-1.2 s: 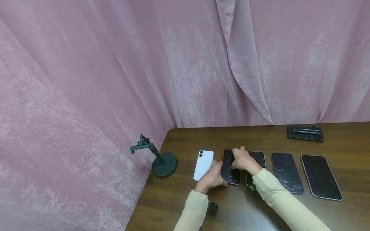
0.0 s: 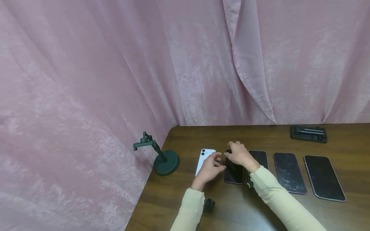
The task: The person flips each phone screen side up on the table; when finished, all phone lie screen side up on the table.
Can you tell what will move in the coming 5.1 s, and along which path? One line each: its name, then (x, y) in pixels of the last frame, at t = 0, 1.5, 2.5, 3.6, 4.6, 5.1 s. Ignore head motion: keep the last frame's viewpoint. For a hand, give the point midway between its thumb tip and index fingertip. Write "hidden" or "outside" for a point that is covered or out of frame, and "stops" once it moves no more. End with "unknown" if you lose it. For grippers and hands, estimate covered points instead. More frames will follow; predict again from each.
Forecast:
left hand: (221, 160) (198, 168) (199, 170) (204, 167) (204, 164) (202, 162)
right hand: (224, 150) (208, 151) (207, 150) (209, 147) stops

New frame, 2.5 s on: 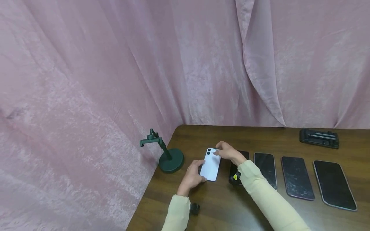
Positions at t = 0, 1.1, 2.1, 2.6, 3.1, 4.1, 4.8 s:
left hand: (204, 169) (209, 167) (209, 164) (207, 162) (210, 165) (209, 170) (209, 171)
right hand: (213, 150) (215, 147) (216, 148) (214, 147) (217, 152) (214, 161) (212, 162)

